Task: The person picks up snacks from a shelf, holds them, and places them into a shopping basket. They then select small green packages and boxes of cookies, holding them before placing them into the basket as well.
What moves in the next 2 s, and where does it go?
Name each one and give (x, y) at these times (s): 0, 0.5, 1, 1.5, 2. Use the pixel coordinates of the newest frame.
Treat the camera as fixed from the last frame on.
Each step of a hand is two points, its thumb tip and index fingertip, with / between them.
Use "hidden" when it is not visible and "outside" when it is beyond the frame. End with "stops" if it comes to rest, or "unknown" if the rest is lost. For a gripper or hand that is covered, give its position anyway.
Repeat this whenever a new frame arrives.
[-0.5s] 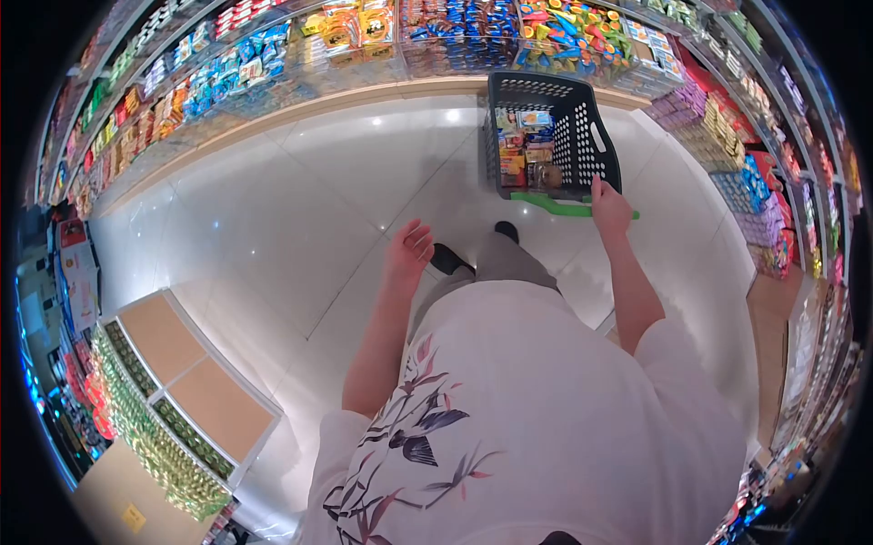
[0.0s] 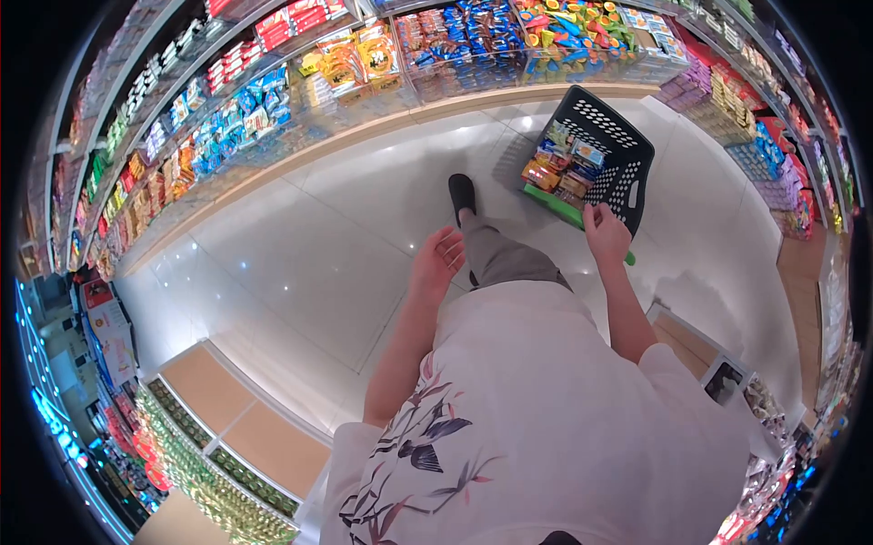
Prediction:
black shopping basket with green handle: (589, 166) (569, 94) (554, 74) (534, 62) (534, 68)
left hand: (436, 233)/(449, 229) (410, 91)/(424, 93) (454, 56)/(460, 66) (433, 33)/(424, 23) (424, 42)/(421, 27)
right hand: (587, 208)/(594, 219) (559, 123)/(563, 136) (539, 106)/(539, 115) (520, 90)/(514, 100) (518, 86)/(518, 99)

